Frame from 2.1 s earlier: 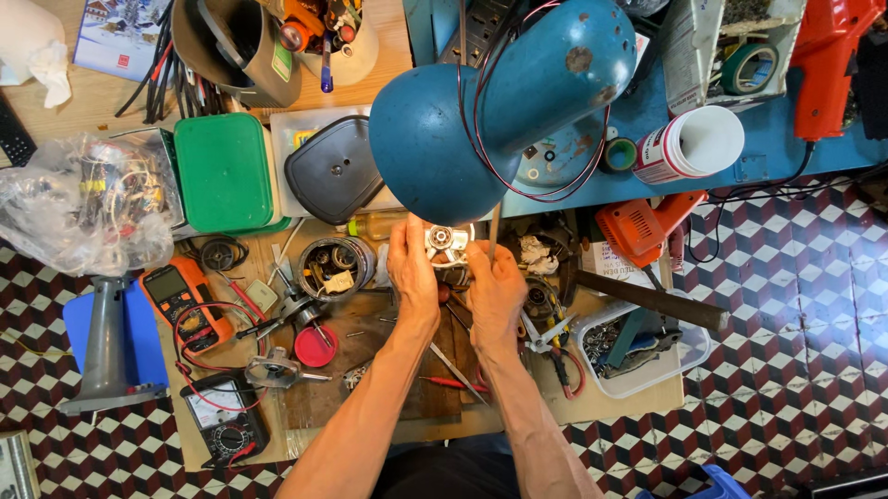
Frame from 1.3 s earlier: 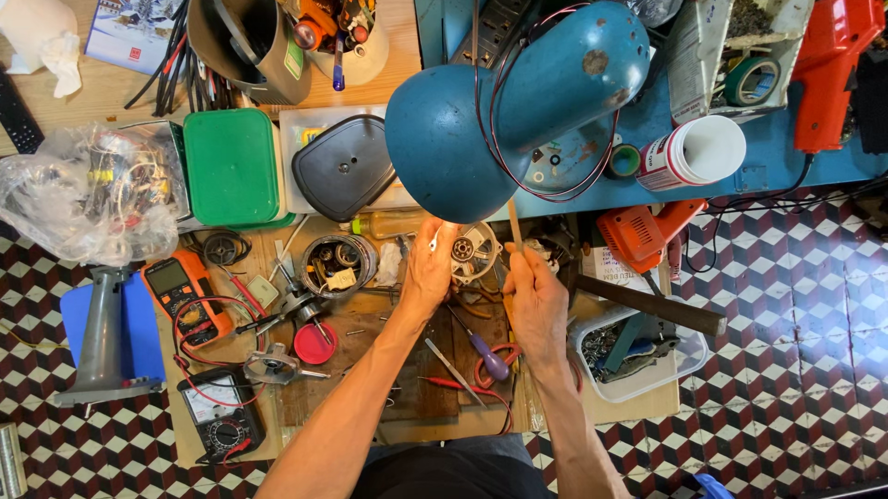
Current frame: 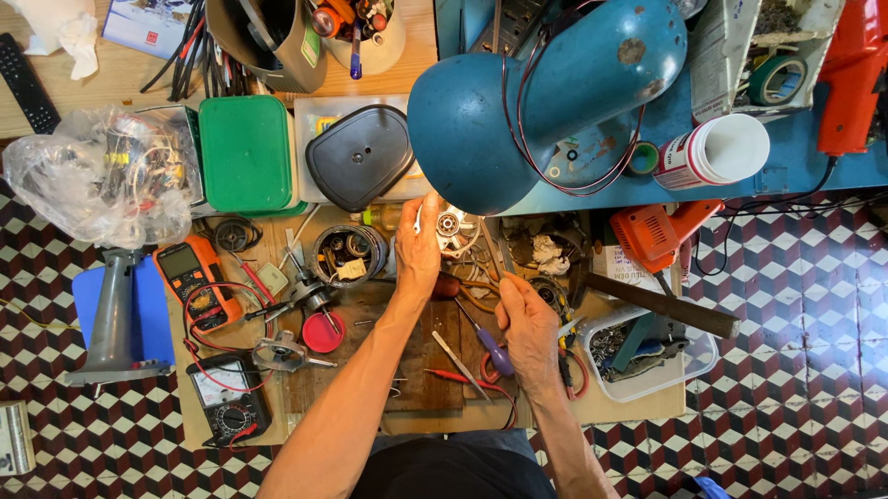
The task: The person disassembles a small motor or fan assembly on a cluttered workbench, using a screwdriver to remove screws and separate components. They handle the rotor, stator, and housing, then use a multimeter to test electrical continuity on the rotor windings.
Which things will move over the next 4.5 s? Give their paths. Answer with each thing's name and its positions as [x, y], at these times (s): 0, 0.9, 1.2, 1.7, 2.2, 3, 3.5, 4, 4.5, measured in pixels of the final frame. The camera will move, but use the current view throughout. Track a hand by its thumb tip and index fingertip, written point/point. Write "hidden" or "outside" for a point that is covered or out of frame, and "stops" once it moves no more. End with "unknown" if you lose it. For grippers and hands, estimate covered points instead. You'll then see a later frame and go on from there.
silver motor end cover: [451, 225] [444, 213] [443, 213] [444, 218] [453, 235] [456, 238] [459, 240] [457, 247] [460, 247]
thin flat metal file: [494, 254] [481, 253] [483, 253] [480, 250] [493, 230] [489, 239] [489, 242] [487, 245] [488, 250]
left hand: [428, 195]/[434, 198] [443, 177]/[434, 175] [459, 192]/[441, 190] [458, 184]/[431, 172] [462, 207]/[454, 205] [466, 208]/[458, 202] [466, 211]/[452, 203] [460, 217]/[457, 219] [457, 220]/[453, 216]
right hand: [507, 284]/[495, 275] [494, 276]/[486, 267] [495, 278]/[487, 269] [497, 279]/[489, 271] [500, 241]/[486, 235] [494, 254]/[479, 257] [493, 255]/[478, 274] [489, 261]/[480, 286] [494, 260]/[486, 288]

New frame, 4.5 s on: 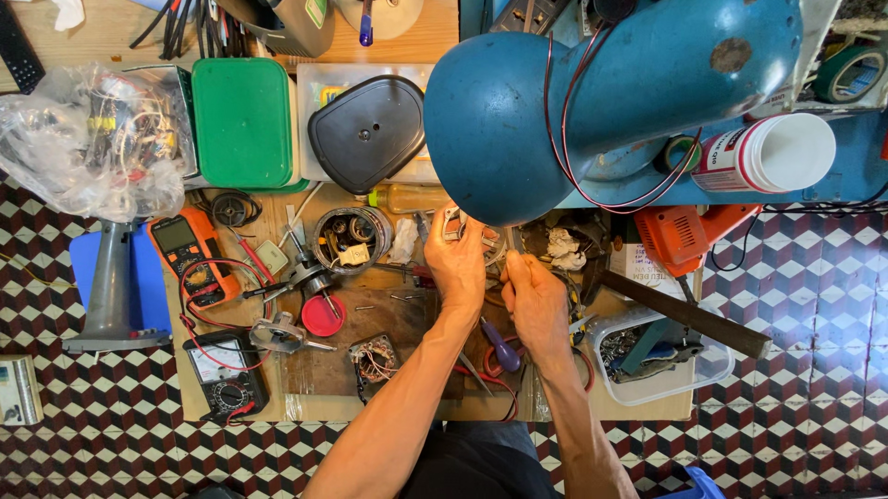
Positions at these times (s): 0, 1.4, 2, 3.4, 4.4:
silver motor end cover: [479, 236] [478, 242] [475, 241] [460, 226] [460, 218]
thin flat metal file: [509, 241] [512, 247] [516, 245] hidden [533, 239]
left hand: [478, 206]/[473, 201] [478, 212]/[473, 207] [478, 210]/[474, 207] [480, 187]/[481, 179] [493, 162]/[489, 144]
right hand: [516, 253]/[504, 281] [516, 255]/[511, 282] [520, 255]/[516, 281] [519, 237]/[518, 267] [539, 244]/[542, 272]

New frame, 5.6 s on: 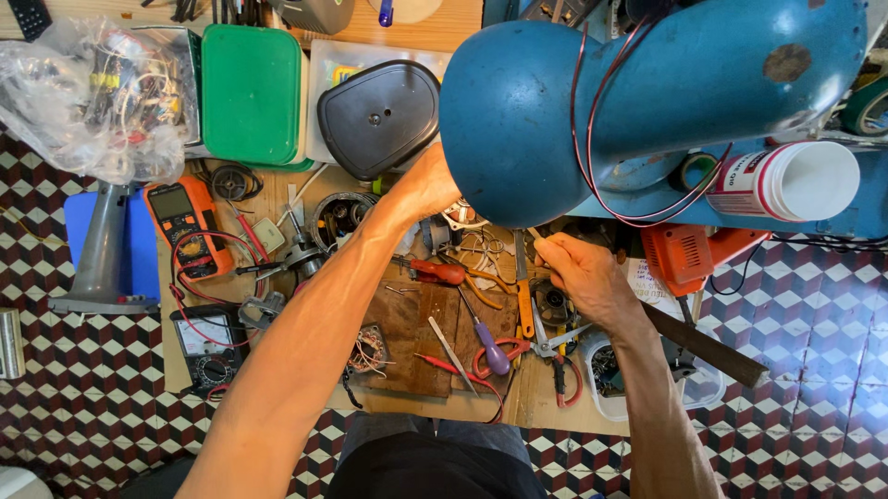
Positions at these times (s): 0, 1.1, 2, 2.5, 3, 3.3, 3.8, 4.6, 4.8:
silver motor end cover: [465, 213] [469, 212] [471, 208] [461, 196] [477, 181] [478, 177] [478, 177] [442, 159] [446, 150]
thin flat metal file: [536, 236] [509, 237] [505, 229] [511, 213] [519, 208] [515, 217] [525, 232] [544, 215] [535, 216]
left hand: [491, 166]/[491, 151] [474, 176]/[482, 173] [472, 168]/[475, 174] [435, 158]/[449, 166] [478, 145]/[473, 134] [479, 133]/[480, 128] [478, 135]/[476, 132] [461, 141]/[453, 128] [466, 136]/[465, 131]
right hand: [539, 242]/[535, 264] [507, 244]/[493, 267] [502, 244]/[488, 267] [506, 234]/[491, 246] [513, 232]/[511, 227] [532, 250]/[523, 246] [536, 261]/[524, 257] [549, 220]/[538, 226] [539, 220]/[531, 221]

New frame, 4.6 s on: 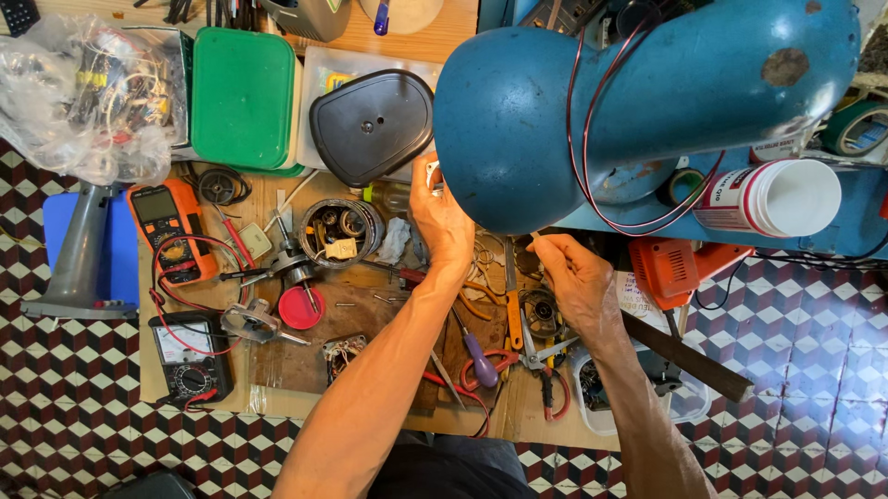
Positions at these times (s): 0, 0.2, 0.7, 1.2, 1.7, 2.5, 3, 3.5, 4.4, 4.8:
silver motor end cover: [437, 179] [441, 171] [445, 163] [451, 190] [498, 245] [507, 252] [499, 232] [495, 228] [482, 228] [493, 232]
thin flat metal file: [536, 237] [527, 238] [507, 240] [486, 243] [502, 290] [504, 293] [506, 283] [508, 260] [512, 252] [507, 259]
left hand: [457, 162]/[450, 150] [462, 158]/[460, 153] [459, 149]/[461, 150] [465, 161]/[468, 153] [525, 216]/[521, 207] [531, 223]/[522, 227] [512, 197]/[505, 209] [499, 189]/[493, 200] [473, 187]/[482, 201] [500, 189]/[499, 203]
right hand: [540, 242]/[530, 248] [531, 242]/[523, 242] [531, 239]/[526, 260] [512, 266]/[506, 272] [528, 316]/[519, 318] [524, 320]/[513, 329] [521, 318]/[507, 337] [513, 305]/[498, 318] [512, 295]/[493, 306] [511, 299]/[496, 311]

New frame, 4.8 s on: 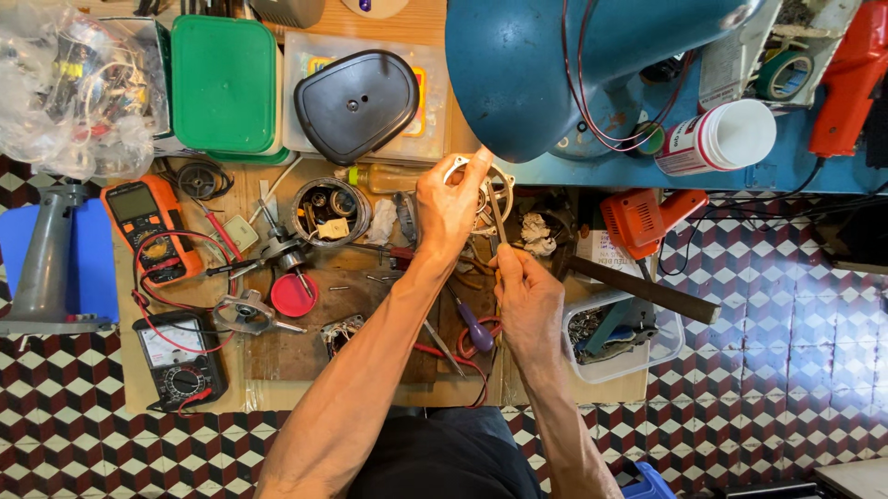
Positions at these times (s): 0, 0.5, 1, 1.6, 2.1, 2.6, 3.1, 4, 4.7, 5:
silver motor end cover: [481, 193] [485, 193] [478, 197] [484, 223] [487, 227] [474, 216] [478, 269] [462, 187] [466, 203] [435, 214]
thin flat metal file: [497, 216] [496, 218] [486, 238] [478, 254] [477, 254] [491, 276] [525, 213] [499, 179] [485, 210] [485, 233]
left hand: [486, 149]/[484, 166] [489, 150]/[483, 171] [491, 158]/[485, 176] [508, 192]/[501, 200] [514, 196]/[509, 205] [490, 182]/[484, 196] [475, 239]/[480, 234] [430, 163]/[441, 150] [440, 148]/[439, 142] [412, 167]/[429, 170]
right hand: [504, 252]/[490, 268] [503, 251]/[489, 268] [498, 266]/[488, 283] [494, 276]/[486, 288] [494, 280]/[486, 285] [508, 300]/[498, 308] [521, 244]/[511, 252] [492, 196]/[479, 216] [496, 226]/[496, 220] [502, 235]/[505, 228]

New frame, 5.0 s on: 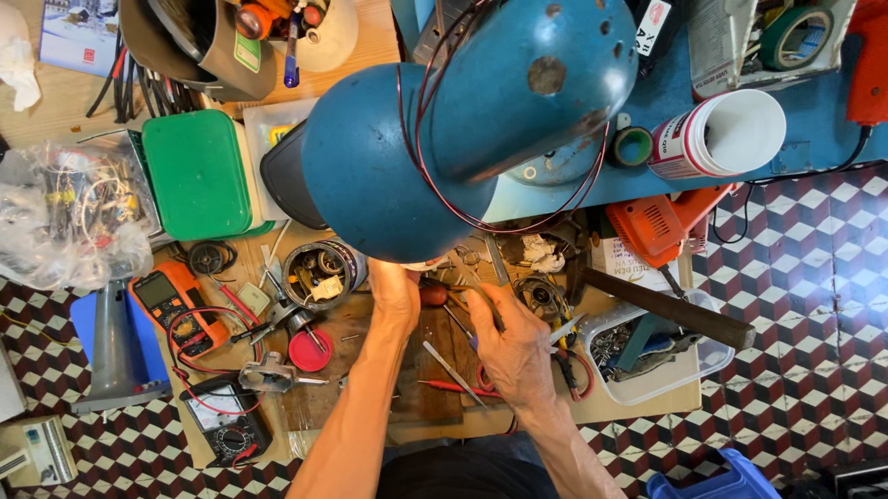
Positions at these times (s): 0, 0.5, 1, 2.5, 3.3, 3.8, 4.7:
thin flat metal file: [457, 299] [495, 244] [460, 249] [455, 254] [450, 263] hidden hidden
left hand: [385, 223]/[409, 217] [401, 186]/[415, 167] [400, 177]/[400, 161] [378, 184]/[384, 168] [397, 176]/[409, 157] [396, 175]/[409, 157] [399, 182]/[414, 160]
right hand: [474, 300]/[480, 287] [504, 279]/[496, 275] [470, 272]/[473, 263] [462, 269]/[463, 267] [464, 271]/[468, 267] [463, 267]/[462, 259] [472, 262]/[471, 253]

